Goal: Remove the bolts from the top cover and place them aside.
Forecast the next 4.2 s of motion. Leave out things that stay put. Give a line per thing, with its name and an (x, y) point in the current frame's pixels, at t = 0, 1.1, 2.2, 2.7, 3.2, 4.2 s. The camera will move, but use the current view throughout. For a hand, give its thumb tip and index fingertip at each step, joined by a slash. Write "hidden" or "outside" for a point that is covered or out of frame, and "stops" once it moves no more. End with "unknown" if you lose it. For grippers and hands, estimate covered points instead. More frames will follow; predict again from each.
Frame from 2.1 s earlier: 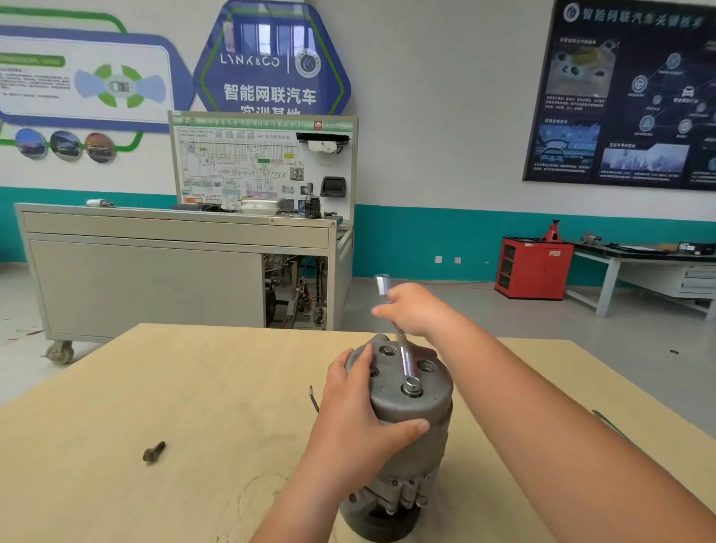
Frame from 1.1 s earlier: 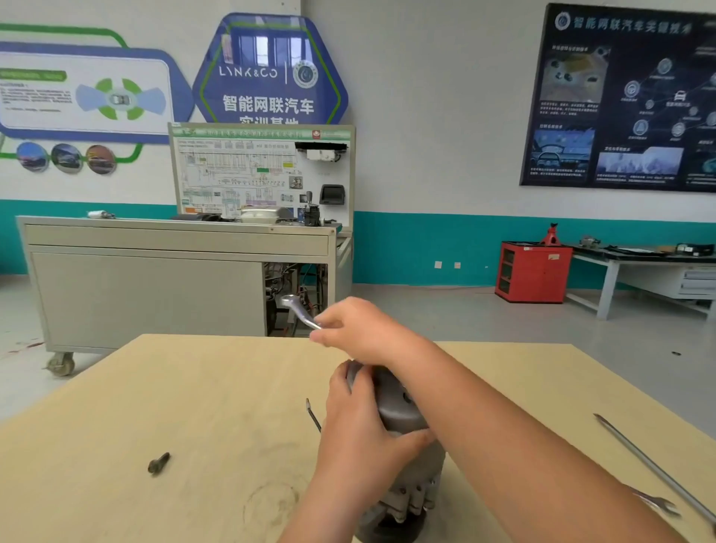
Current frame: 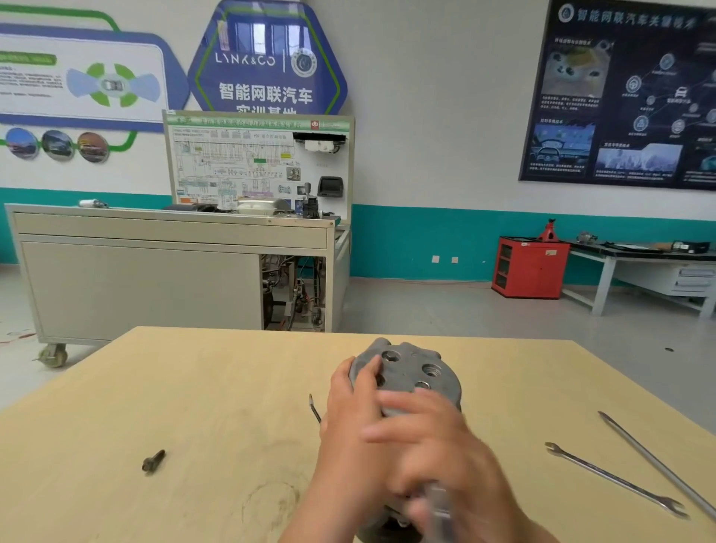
silver offset box wrench: (434, 493) (470, 506) hidden (539, 507) (539, 507) hidden
gray metal compressor: (405, 431) (397, 445) stops
short dark flange bolt: hidden hidden (409, 378) (409, 378) (412, 343) (173, 461)
left hand: (381, 448)/(366, 401) (430, 420)/(383, 349) unknown
right hand: (384, 458)/(359, 460) (403, 476)/(425, 478) unknown

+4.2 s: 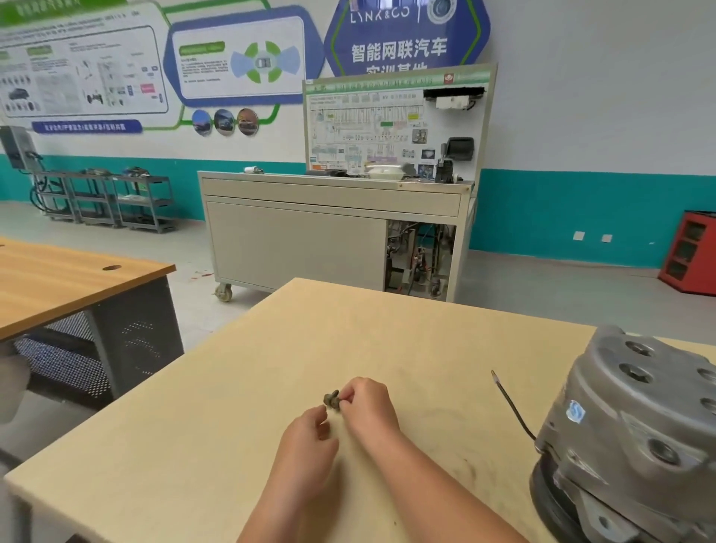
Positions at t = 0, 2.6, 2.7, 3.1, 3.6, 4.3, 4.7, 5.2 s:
silver offset box wrench: hidden hidden hidden outside outside outside outside (713, 347)
gray metal compressor: (632, 448) (632, 448) (632, 448) (637, 467) (634, 468) (629, 463) stops
short dark flange bolt: (337, 401) (350, 408) stops
short dark flange bolt: (635, 373) (635, 373) (635, 373) (635, 373) (635, 373) outside outside (675, 388)

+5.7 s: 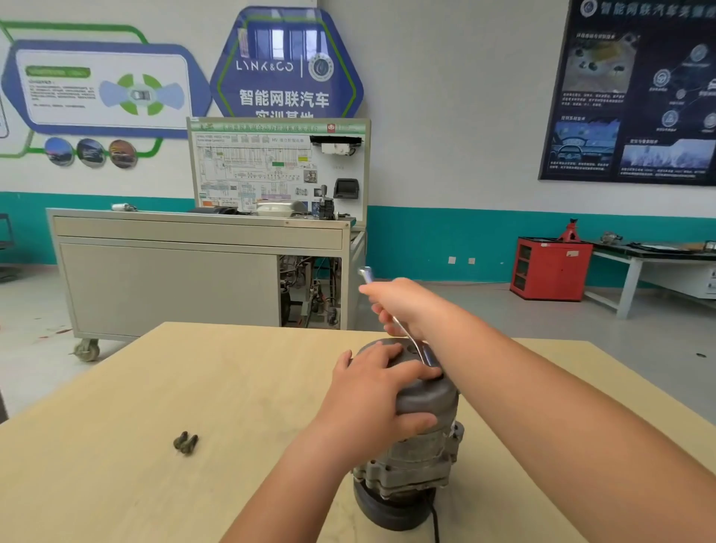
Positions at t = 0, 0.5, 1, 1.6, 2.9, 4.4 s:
silver offset box wrench: (397, 321) (343, 336) (552, 432) (336, 315) (415, 328) (552, 390)
short dark flange bolt: (431, 373) (437, 369) (447, 363) hidden (434, 375) (442, 364)
left hand: (436, 412)/(441, 365) (435, 418)/(425, 381) (424, 410)/(416, 379) (390, 389)/(398, 374) (396, 391)/(400, 377) (406, 395)/(410, 377)
right hand: (359, 288)/(365, 300) (317, 339)/(361, 351) (561, 394)/(530, 441) (330, 325)/(329, 327) (391, 308)/(396, 317) (582, 348)/(566, 376)

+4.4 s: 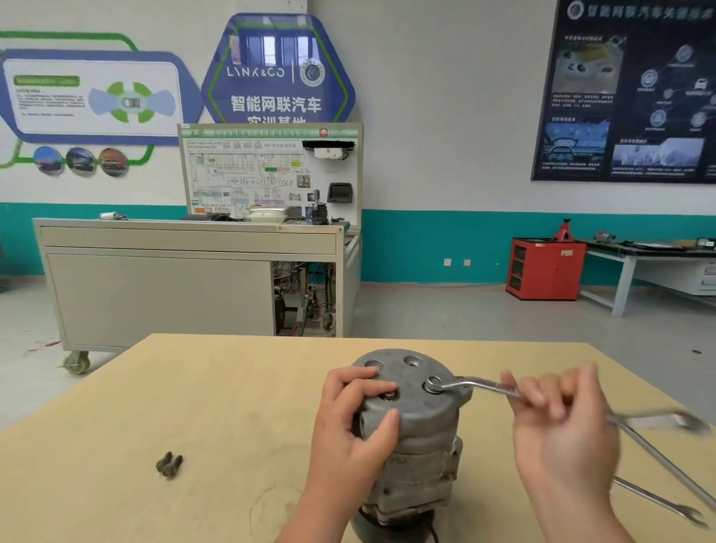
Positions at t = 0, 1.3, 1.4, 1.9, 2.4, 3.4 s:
silver offset box wrench: (554, 403) (472, 343) (445, 338) (285, 358) (535, 458) (307, 435)
left hand: (398, 413)/(402, 392) (403, 415)/(402, 392) (400, 415)/(401, 393) (390, 414)/(387, 391) (412, 419)/(408, 393) (305, 455)/(307, 432)
right hand: (584, 357)/(568, 389) (483, 319)/(484, 317) (444, 309)/(446, 316) (287, 350)/(287, 366) (578, 451)/(520, 477) (277, 462)/(275, 440)

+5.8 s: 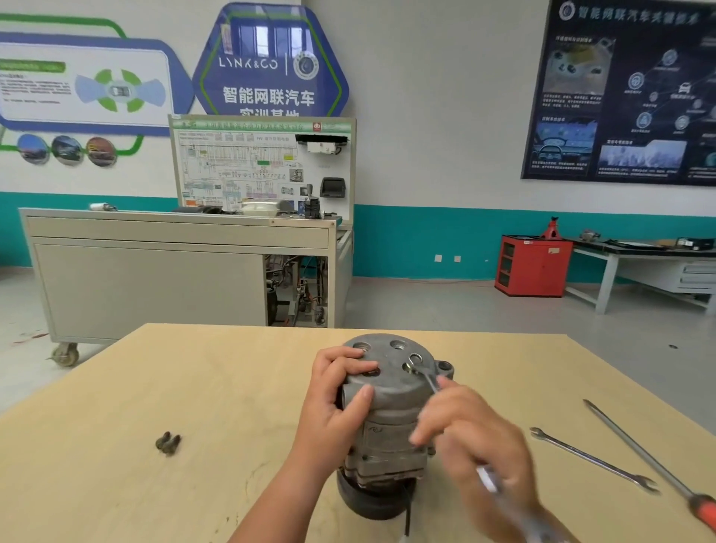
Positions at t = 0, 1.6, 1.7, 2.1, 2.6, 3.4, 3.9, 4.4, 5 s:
silver offset box wrench: (470, 446) (512, 485) (512, 485) (512, 485) (512, 485) (512, 485) hidden hidden (534, 404)
short dark flange bolt: (412, 366) hidden (409, 355) (364, 332) (180, 452) (152, 441) stops
right hand: (430, 419)/(417, 452) (423, 363)/(418, 347) (408, 357)/(404, 350) (354, 345)/(357, 329) (182, 446)/(180, 442) unknown

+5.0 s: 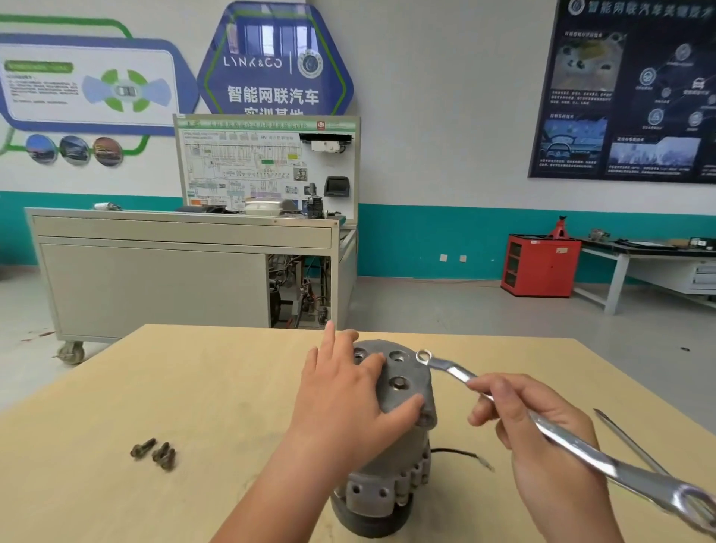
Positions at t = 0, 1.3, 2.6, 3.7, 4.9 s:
silver offset box wrench: (543, 425) (510, 417) (529, 412) (441, 333) (474, 433)
short dark flange bolt: (398, 384) (414, 374) (411, 379) (412, 383) (405, 379)
left hand: (418, 393)/(384, 349) (440, 395)/(420, 346) (439, 407)/(410, 356) (423, 409)/(408, 380) (419, 435)/(378, 383)
right hand: (489, 390)/(462, 384) (464, 369)/(439, 407) (532, 364)/(546, 413) (436, 287)/(436, 304) (486, 421)/(453, 455)

